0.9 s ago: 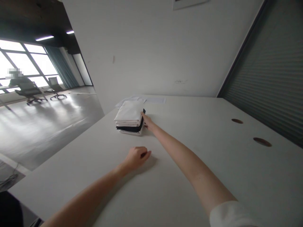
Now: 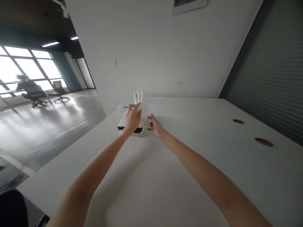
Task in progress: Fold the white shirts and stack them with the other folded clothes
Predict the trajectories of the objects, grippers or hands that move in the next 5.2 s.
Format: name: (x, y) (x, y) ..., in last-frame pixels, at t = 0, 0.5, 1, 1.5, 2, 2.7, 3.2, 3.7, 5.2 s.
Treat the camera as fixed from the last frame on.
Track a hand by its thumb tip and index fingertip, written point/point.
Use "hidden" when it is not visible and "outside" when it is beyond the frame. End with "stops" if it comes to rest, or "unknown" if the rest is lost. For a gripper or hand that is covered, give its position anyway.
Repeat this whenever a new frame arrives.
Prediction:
white shirt: (143, 104) (163, 119) (171, 131) (173, 135) (176, 133) (211, 146) (206, 145) (195, 147) (189, 165)
off-white shirt: (136, 101) (139, 121) (152, 121) (150, 125) stops
left hand: (139, 111)/(140, 104) (173, 137)/(177, 131) (144, 119)/(146, 115) (140, 119)/(139, 119) (134, 122)/(136, 117) (172, 151)/(172, 146) (174, 132)/(179, 125) (149, 128)/(150, 124) (161, 190)/(159, 189)
right hand: (151, 114)/(145, 117) (171, 124)/(167, 127) (179, 131)/(179, 131) (181, 139)/(180, 133) (178, 136)/(176, 138) (291, 174)/(293, 171) (207, 143)/(208, 137) (263, 203)/(267, 208) (183, 125)/(183, 119)

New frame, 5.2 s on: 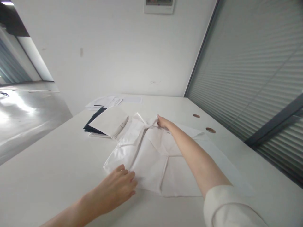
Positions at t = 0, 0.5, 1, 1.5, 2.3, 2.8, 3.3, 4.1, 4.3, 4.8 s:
white shirt: (161, 158) (161, 160) (166, 158) (182, 158) (207, 149) (190, 154) (181, 157) (167, 116) stops
off-white shirt: (110, 122) (110, 122) (110, 122) (110, 122) (110, 122) (110, 122) (110, 122) (110, 122) (110, 122) (121, 126)
left hand: (134, 191)/(132, 189) (138, 177)/(137, 177) (142, 156)/(141, 151) (160, 120)/(156, 122) (169, 129)/(175, 129) unknown
right hand: (156, 121)/(156, 116) (147, 137)/(154, 138) (182, 117)/(184, 120) (197, 141)/(198, 117) (239, 165)/(246, 109) unknown

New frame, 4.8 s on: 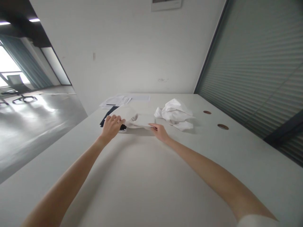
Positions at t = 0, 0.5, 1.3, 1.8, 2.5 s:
off-white shirt: (134, 120) (187, 133) (191, 149) (196, 155) (196, 150)
left hand: (120, 122)/(125, 122) (146, 120)/(151, 117) (141, 140)/(151, 136) (143, 141)/(140, 141) (159, 158)/(162, 162)
right hand: (152, 128)/(147, 126) (200, 133)/(192, 124) (216, 162)/(219, 166) (279, 156)/outside (192, 127)/(190, 122)

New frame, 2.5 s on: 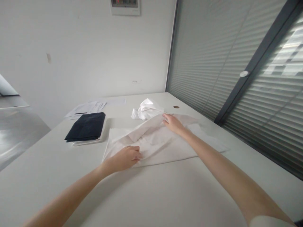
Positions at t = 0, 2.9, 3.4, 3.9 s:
off-white shirt: (159, 142) (177, 165) (156, 141) (125, 141)
left hand: (137, 158)/(141, 162) (209, 153)/(215, 151) (150, 152)/(138, 118) (124, 139)/(127, 134)

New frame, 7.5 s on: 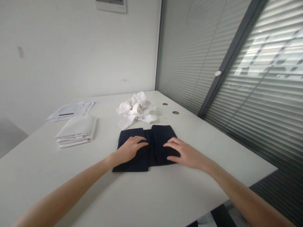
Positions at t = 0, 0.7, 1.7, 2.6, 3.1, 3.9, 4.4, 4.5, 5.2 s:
navy shirt: (148, 148) (157, 146) (146, 141) (142, 144) (142, 152) (145, 149) (157, 152) (158, 159) (146, 162)
left hand: (137, 147)/(148, 146) (94, 151)/(99, 152) (87, 175)/(92, 181) (86, 179)/(90, 177) (136, 148)/(136, 134) (134, 121)/(139, 118) (138, 123)/(143, 119) (148, 134)/(153, 131) (135, 138)/(134, 145)
right hand: (168, 157)/(164, 147) (221, 138)/(220, 138) (151, 118)/(150, 112) (146, 137)/(146, 137) (153, 132)/(147, 132) (186, 149)/(183, 150) (177, 153)/(174, 138) (172, 149)/(170, 136) (173, 116)/(170, 120)

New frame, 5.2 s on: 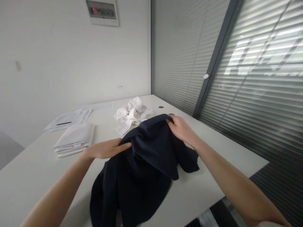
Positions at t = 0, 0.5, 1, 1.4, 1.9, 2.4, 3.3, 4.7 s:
navy shirt: (142, 164) (119, 165) (100, 169) (114, 85) (115, 117) stops
white shirt: (75, 137) (75, 137) (75, 137) (75, 137) (75, 137) (71, 137) (121, 160) (133, 159)
left hand: (131, 142)/(130, 149) (126, 140)/(121, 126) (98, 138)/(102, 136) (91, 155)/(92, 151) (88, 164)/(90, 163) (90, 162)/(91, 163) (116, 166)/(109, 148) (52, 176)/(59, 175)
right hand: (165, 119)/(163, 123) (117, 145)/(111, 127) (103, 154)/(103, 130) (119, 100)/(117, 86) (96, 132)/(95, 128) (76, 138)/(73, 137) (117, 171)/(117, 158) (190, 141)/(185, 145)

